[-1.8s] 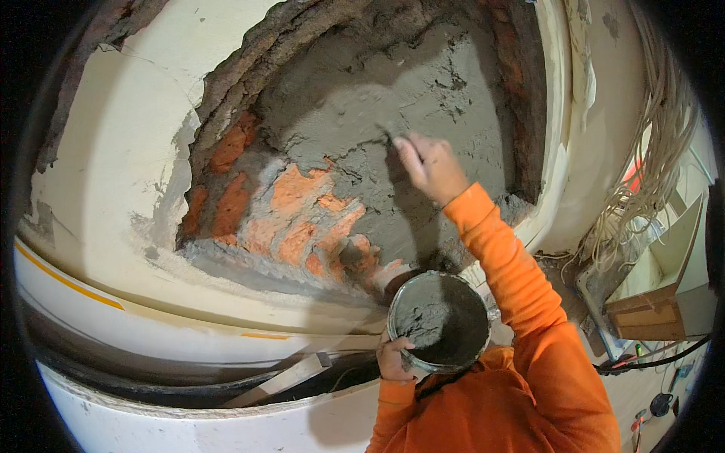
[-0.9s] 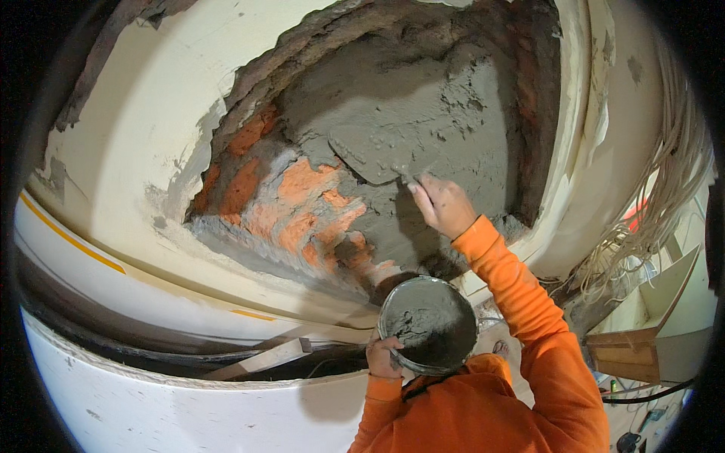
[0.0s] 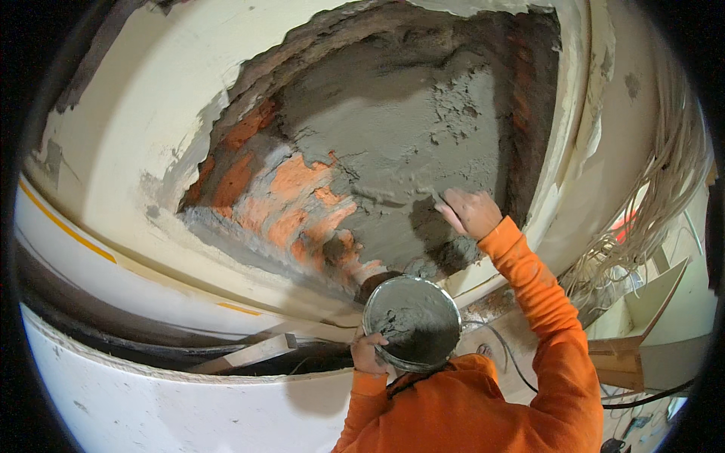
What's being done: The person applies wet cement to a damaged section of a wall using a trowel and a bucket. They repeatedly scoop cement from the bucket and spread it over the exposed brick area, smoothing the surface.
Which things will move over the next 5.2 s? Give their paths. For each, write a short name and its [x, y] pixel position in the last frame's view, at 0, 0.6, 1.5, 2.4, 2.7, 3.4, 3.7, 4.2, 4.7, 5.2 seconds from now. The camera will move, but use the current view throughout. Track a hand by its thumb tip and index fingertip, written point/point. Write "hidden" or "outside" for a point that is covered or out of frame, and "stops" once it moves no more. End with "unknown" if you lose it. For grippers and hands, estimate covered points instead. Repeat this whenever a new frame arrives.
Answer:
small round cement bucket: [412, 323] [424, 323] [436, 324] [413, 329] [413, 333] [411, 329] stops
wooden-handled metal trowel: [408, 191] [426, 159] [436, 105] [422, 187] [417, 192] [445, 126] [475, 127] [454, 167] [424, 178] [481, 168]
left hand: [382, 349]/[379, 336] [398, 344]/[391, 317] [414, 347]/[403, 327] [390, 347]/[384, 323] [390, 346]/[385, 325] [380, 345]/[379, 329] [381, 352]/[381, 344] [376, 352]/[374, 343] stops
right hand: [442, 208]/[450, 201] [451, 173]/[457, 155] [464, 113]/[472, 108] [449, 195]/[462, 191] [444, 206]/[459, 200] [463, 150]/[470, 154] [487, 143]/[478, 157] [460, 184]/[441, 193] [436, 200]/[443, 199] [497, 183]/[481, 191]

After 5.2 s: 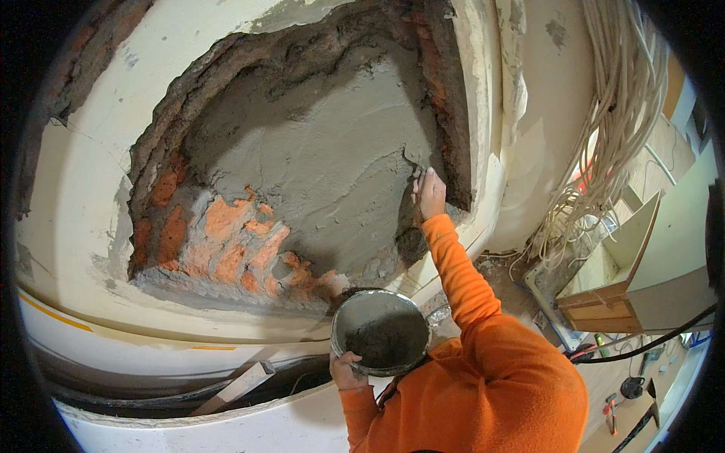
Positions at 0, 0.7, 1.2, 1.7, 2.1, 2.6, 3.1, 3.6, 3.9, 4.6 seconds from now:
small round cement bucket: [379, 332] [379, 331] [378, 333] [382, 325] [397, 334] [409, 350] [412, 344] [426, 319] [440, 312] [410, 314]
wooden-handled metal trowel: [412, 156] [380, 181] [416, 190] [395, 294] [403, 322] [408, 352] [420, 330] [447, 308] [438, 334] [421, 326]
left hand: [354, 358]/[352, 346] [351, 358]/[344, 338] [351, 361]/[344, 343] [363, 348]/[358, 338] [384, 365]/[367, 341] [401, 374]/[385, 358] [399, 368]/[382, 352] [406, 346]/[393, 320] [417, 340]/[412, 313] [374, 336]/[370, 305]
right hand: [431, 168]/[417, 179] [391, 199]/[395, 200] [426, 200]/[409, 209] [424, 306]/[420, 292] [422, 324]/[418, 319] [428, 355]/[428, 350] [449, 333]/[450, 329] [473, 314]/[468, 302] [462, 342]/[452, 331] [436, 353]/[431, 333]

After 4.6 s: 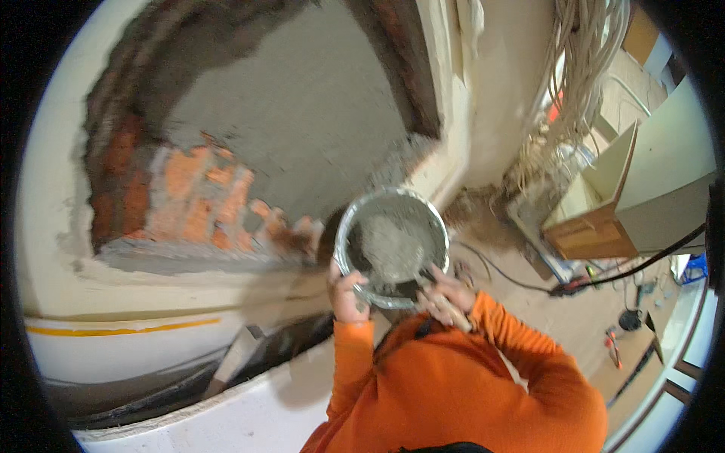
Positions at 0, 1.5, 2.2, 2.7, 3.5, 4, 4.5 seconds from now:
small round cement bucket: [392, 248] [364, 261] [386, 254] [389, 261] [401, 236] [394, 222] [390, 249]
wooden-handled metal trowel: [406, 260] [235, 99] [406, 253] [399, 287] [410, 246] [402, 103] [248, 68]
left hand: [358, 278]/[348, 246] [340, 284]/[334, 257] [358, 278]/[351, 247] [362, 285]/[355, 256] [368, 252]/[363, 217] [370, 238]/[366, 205] [349, 256]/[349, 240]
right hand: [427, 286]/[418, 267] [260, 151]/[245, 100] [425, 253]/[427, 245] [419, 290]/[427, 300] [437, 277]/[422, 273] [402, 159]/[400, 131] [249, 127]/[264, 89]

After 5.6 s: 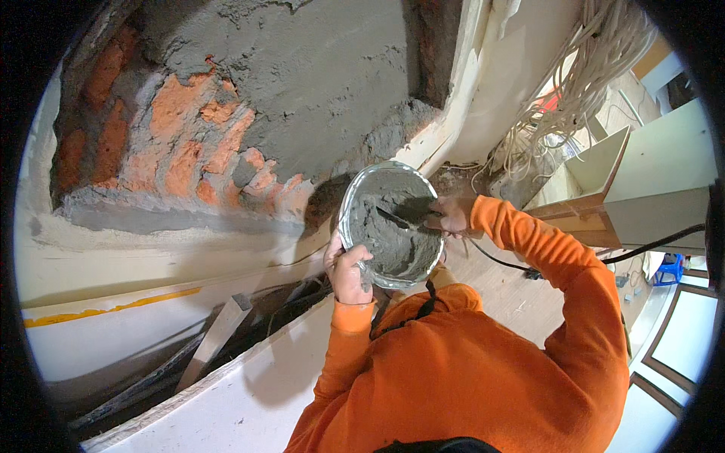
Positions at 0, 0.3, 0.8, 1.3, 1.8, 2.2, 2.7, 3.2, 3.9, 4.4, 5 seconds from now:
small round cement bucket: [391, 224] [386, 237] [375, 224] [400, 184] [389, 218] [385, 213] [399, 187] [420, 215] [405, 246] [384, 256] [392, 255]
wooden-handled metal trowel: [403, 220] [393, 265] [388, 235] [421, 173] outside outside [372, 77] [417, 235] [415, 244] [386, 264] [399, 227]
left hand: [365, 251]/[354, 215] [361, 259]/[354, 225] [342, 250]/[332, 214] [362, 204]/[359, 163] [357, 239]/[353, 215] [356, 243]/[352, 225] [370, 206]/[366, 180] [392, 228]/[391, 195] [365, 260]/[367, 229] [355, 272]/[356, 239] [373, 292]/[353, 261]
right hand: [430, 225]/[435, 225] [417, 261]/[419, 276] [423, 252]/[406, 260] [444, 217]/[428, 213] outside outside [407, 122]/[416, 100] [434, 243]/[436, 255] [442, 263]/[444, 247] [412, 281]/[413, 268] [434, 225]/[432, 211]

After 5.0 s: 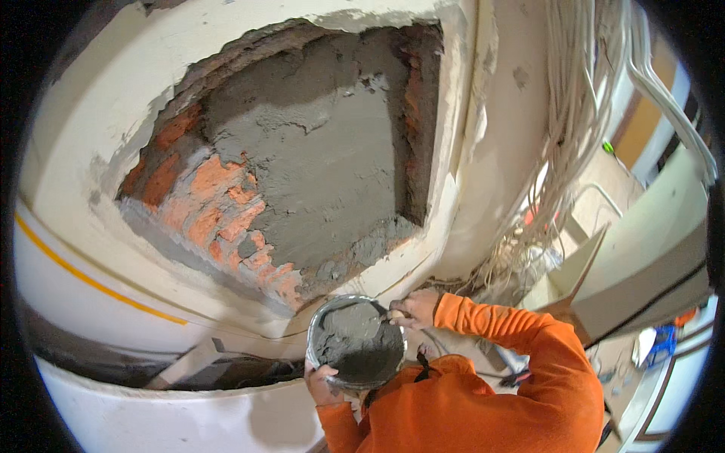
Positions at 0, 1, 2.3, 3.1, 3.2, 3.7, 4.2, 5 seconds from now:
small round cement bucket: [356, 342] [394, 324] [331, 348] [347, 344] [348, 346] [344, 337] [354, 318] [381, 357]
wooden-handled metal trowel: [367, 320] [431, 167] [395, 91] [393, 107] [393, 104] [301, 170] [372, 290] [399, 354]
left hand: [333, 368]/[321, 340] [375, 353]/[359, 335] [308, 370]/[296, 347] [321, 367]/[311, 345] [323, 368]/[311, 345] [319, 361]/[308, 336] [332, 346]/[321, 323] [367, 389]/[346, 369]
right hand: [397, 323]/[398, 312] [460, 167]/[464, 178] [394, 112]/[401, 112] [394, 136]/[400, 136] [397, 130]/[403, 128] [320, 202]/[330, 197] [396, 296]/[399, 289] [422, 352]/[416, 340]

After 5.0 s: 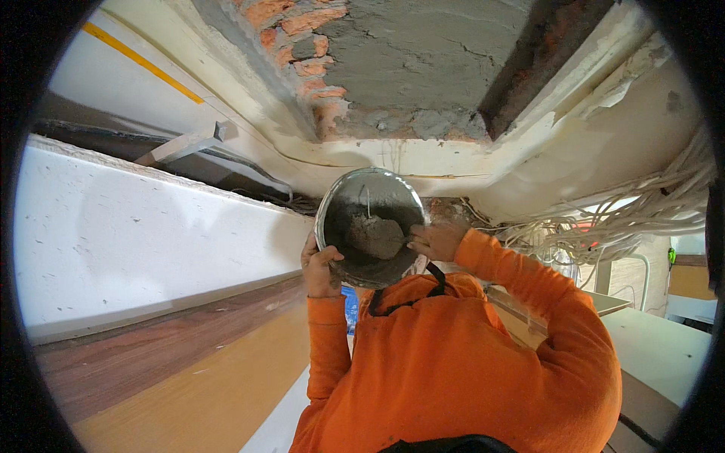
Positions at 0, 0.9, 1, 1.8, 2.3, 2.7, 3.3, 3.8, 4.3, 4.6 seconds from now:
small round cement bucket: [370, 228] [363, 239] [360, 249] [371, 237] [429, 182] [410, 210] [366, 225] [387, 241] [445, 169] [430, 190]
wooden-handled metal trowel: [389, 238] [388, 234] [375, 245] [594, 30] [451, 171] [420, 223] [381, 265] [580, 9] [462, 160] [434, 212]
left hand: [336, 251]/[330, 218] [327, 263]/[324, 245] [328, 265]/[323, 244] [346, 257]/[340, 235] [395, 206]/[391, 172] [391, 230]/[386, 194] [335, 260]/[325, 231] [356, 270]/[353, 248] [415, 194]/[411, 159] [412, 210]/[410, 168]
right hand: [411, 250]/[413, 236] [422, 245]/[418, 241] [411, 250]/[410, 241] [639, 70]/[633, 83] [476, 192]/[476, 186] [436, 235]/[442, 228] [426, 257]/[423, 246] [630, 50]/[623, 57] [489, 177]/[491, 170] [450, 228]/[455, 223]

